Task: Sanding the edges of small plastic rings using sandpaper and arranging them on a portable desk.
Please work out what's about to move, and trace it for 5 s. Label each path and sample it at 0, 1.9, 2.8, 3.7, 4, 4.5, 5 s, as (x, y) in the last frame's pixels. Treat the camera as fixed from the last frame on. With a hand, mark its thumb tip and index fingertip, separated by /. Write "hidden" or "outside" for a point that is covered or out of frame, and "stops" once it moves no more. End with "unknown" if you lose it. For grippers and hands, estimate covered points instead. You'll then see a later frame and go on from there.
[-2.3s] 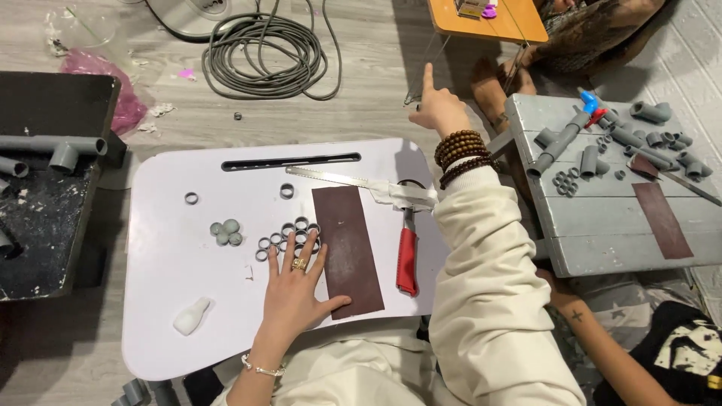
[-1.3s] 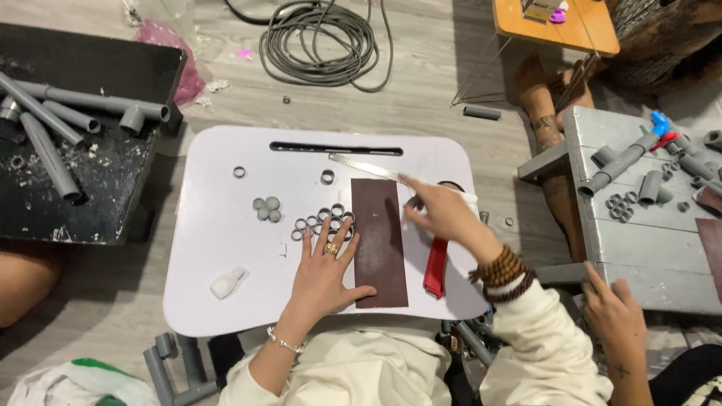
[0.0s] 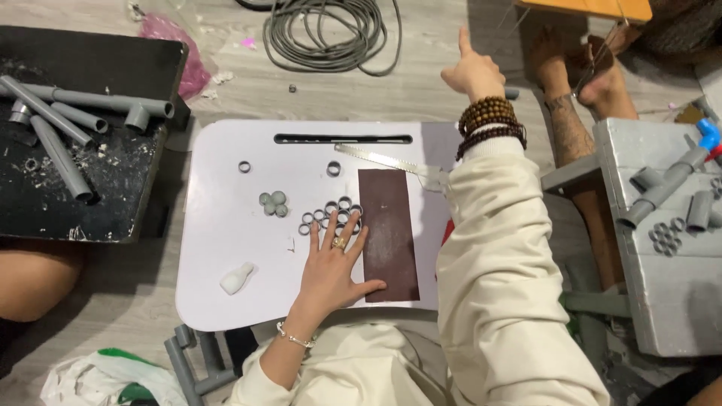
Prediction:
small gray plastic ring: hidden hidden (374, 248) (390, 245) (394, 241) (384, 251) (392, 250)

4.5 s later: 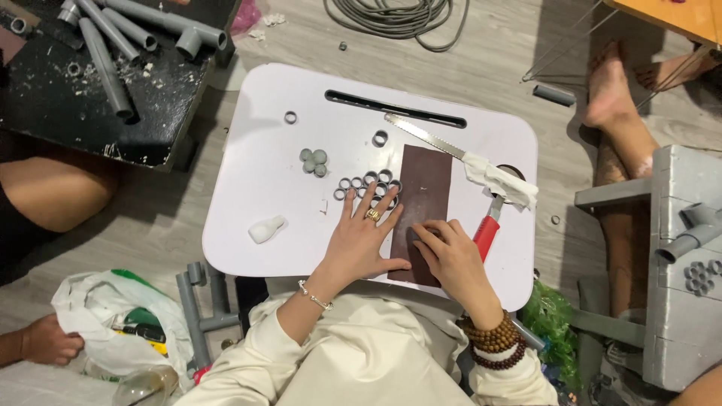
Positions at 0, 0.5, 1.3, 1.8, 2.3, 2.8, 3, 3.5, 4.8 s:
small gray plastic ring: (415, 235) (422, 235) (416, 232) (424, 226) (417, 235) (417, 236) (434, 237) (429, 234) (422, 249)
right hand: (416, 241)/(412, 226) (421, 243)/(418, 228) (414, 240)/(415, 227) (421, 236)/(422, 219) (414, 245)/(416, 234) (415, 243)/(420, 235) (427, 243)/(434, 236) (425, 242)/(428, 235) (419, 255)/(424, 247)

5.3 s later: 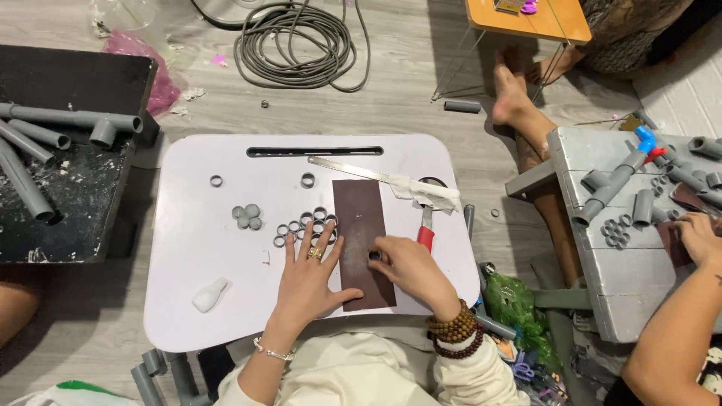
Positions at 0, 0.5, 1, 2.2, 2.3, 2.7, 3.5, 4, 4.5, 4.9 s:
small gray plastic ring: (376, 256) (372, 245) (365, 242) (367, 257) (361, 246) (365, 242) (374, 259) (365, 266) (375, 269) (368, 268)
red-handled utility knife: (425, 239) (425, 239) (425, 239) (425, 239) (425, 239) (425, 239) (425, 239) (425, 239) (425, 239) (417, 255)
left hand: (366, 297)/(341, 240) (367, 298)/(342, 240) (366, 298)/(341, 241) (364, 300)/(340, 242) (365, 302)/(340, 242) (364, 299)/(340, 240) (368, 310)/(344, 251) stops
right hand: (372, 265)/(374, 256) (367, 257)/(369, 247) (360, 254)/(364, 248) (364, 265)/(368, 255) (359, 259)/(363, 251) (362, 253)/(367, 246) (368, 268)/(371, 258) (363, 272)/(363, 255) (372, 274)/(374, 257) (369, 275)/(369, 259)

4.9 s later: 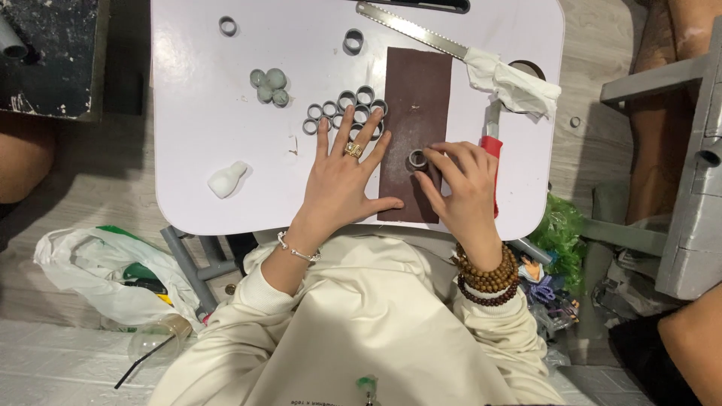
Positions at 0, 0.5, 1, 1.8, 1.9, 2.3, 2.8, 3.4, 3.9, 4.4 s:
small gray plastic ring: (417, 159) (419, 155) (415, 142) (419, 136) (405, 143) (411, 133) (401, 149) (420, 137) (411, 134) (399, 141)
left hand: (405, 208)/(389, 134) (406, 209)/(389, 133) (405, 206)/(389, 129) (402, 197)/(385, 120) (401, 195)/(386, 117) (403, 194)/(386, 113) (401, 194)/(387, 111) (400, 196)/(383, 112) (397, 199)/(383, 118) (394, 192)/(382, 115)
right hand: (416, 168)/(421, 148) (412, 165)/(415, 149) (411, 157)/(410, 137) (415, 150)/(416, 132) (402, 156)/(404, 140) (406, 146)/(410, 130) (399, 160)/(399, 145) (410, 151)/(414, 136) (404, 149)/(406, 133) (396, 159)/(398, 135)

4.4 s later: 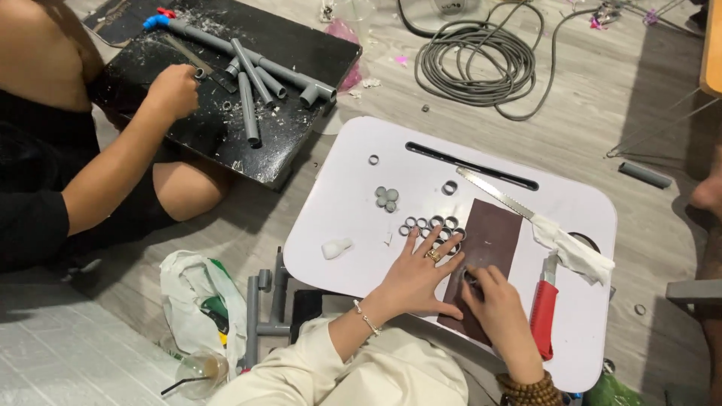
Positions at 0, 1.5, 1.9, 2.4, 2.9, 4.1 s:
small gray plastic ring: (470, 276) (480, 287) (473, 291) (473, 295) (482, 291) (475, 295)
right hand: (465, 290)/(470, 272) (470, 289)/(477, 281) (466, 292)/(472, 282) (465, 297)/(470, 289) (475, 292)/(479, 284) (468, 299)/(475, 290)

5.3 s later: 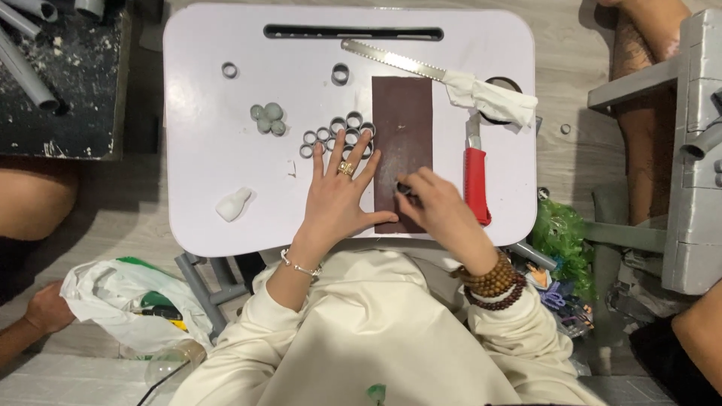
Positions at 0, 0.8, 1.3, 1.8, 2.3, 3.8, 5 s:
small gray plastic ring: (404, 187) (395, 196) (391, 183) (395, 170) (399, 163) (411, 161) (397, 171)
right hand: (398, 194)/(399, 180) (387, 199)/(393, 190) (387, 191)/(389, 177) (390, 177)/(395, 165) (392, 174)/(398, 161) (404, 172)/(409, 161) (392, 180)/(398, 170)

